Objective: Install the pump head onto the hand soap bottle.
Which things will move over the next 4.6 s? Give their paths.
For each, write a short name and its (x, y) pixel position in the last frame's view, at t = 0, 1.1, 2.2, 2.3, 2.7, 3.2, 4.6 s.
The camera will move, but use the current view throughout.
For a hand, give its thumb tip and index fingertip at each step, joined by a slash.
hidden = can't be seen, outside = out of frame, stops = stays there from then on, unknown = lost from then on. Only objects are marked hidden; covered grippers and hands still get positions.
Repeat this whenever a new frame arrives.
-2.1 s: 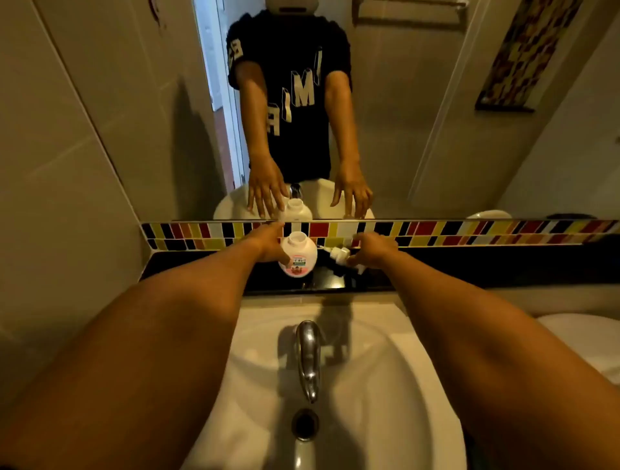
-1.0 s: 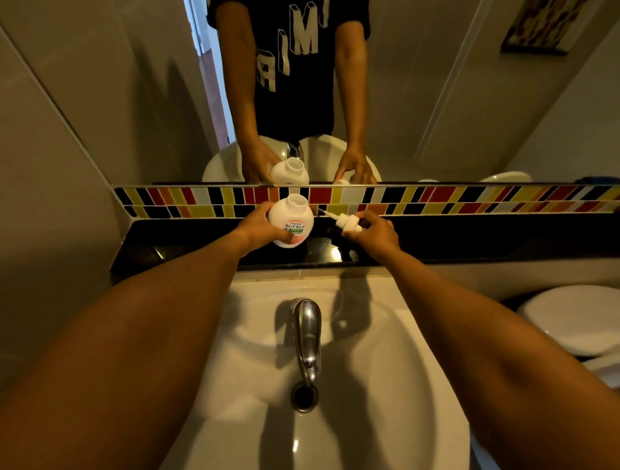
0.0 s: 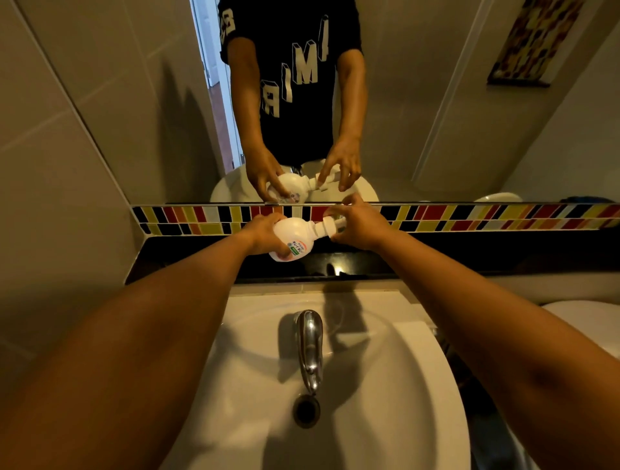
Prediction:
white hand soap bottle: (293, 239) (302, 240) (302, 235) (305, 236) (305, 236) (303, 235) (306, 242)
white pump head: (331, 226) (331, 216) (331, 206) (333, 207) (333, 207) (331, 206) (334, 214)
left hand: (289, 258)/(286, 225) (303, 256)/(298, 229) (305, 250)/(300, 226) (306, 250)/(302, 227) (306, 250)/(301, 226) (305, 250)/(299, 226) (306, 256)/(303, 233)
right hand: (332, 241)/(326, 214) (324, 223)/(327, 216) (317, 226)/(319, 217) (315, 223)/(319, 215) (315, 220)/(319, 214) (315, 220)/(316, 212) (315, 222)/(316, 224)

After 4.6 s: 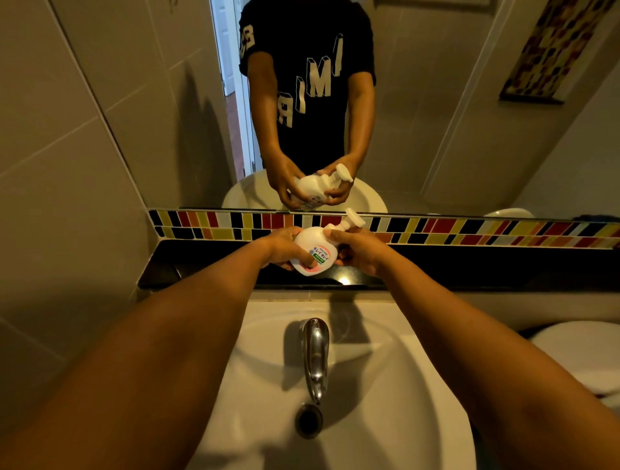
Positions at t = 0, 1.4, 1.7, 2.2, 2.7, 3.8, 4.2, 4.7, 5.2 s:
white pump head: (344, 224) (346, 223) (342, 218) (343, 221) (348, 224) (329, 221) (327, 222) stops
left hand: (315, 265)/(312, 241) (319, 265)/(316, 244) (316, 263)/(317, 253) (317, 264)/(315, 245) (325, 264)/(314, 240) (319, 272)/(312, 252) stops
right hand: (325, 231)/(326, 233) (326, 236)/(328, 234) (327, 231)/(325, 233) (327, 231)/(328, 234) (333, 232)/(335, 234) (340, 207)/(331, 217) (337, 211)/(329, 216) (333, 210)/(327, 214) (337, 201)/(330, 222)

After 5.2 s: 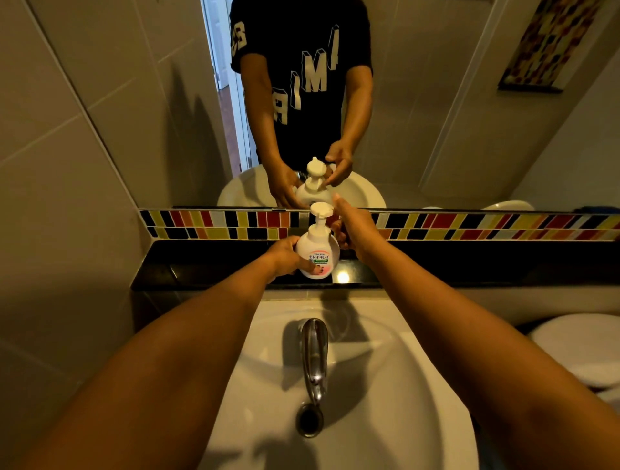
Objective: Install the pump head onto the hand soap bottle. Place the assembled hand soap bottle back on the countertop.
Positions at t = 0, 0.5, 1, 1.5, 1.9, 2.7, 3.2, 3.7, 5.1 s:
left hand: (318, 270)/(309, 248) (321, 268)/(310, 244) (310, 260)/(310, 233) stops
right hand: (334, 198)/(327, 219) (324, 269)/(328, 242) (326, 261)/(330, 237) (327, 258)/(329, 236) (324, 259)/(329, 236) (327, 198)/(320, 213) (324, 202)/(319, 211) (324, 203)/(320, 210) (327, 258)/(333, 239)

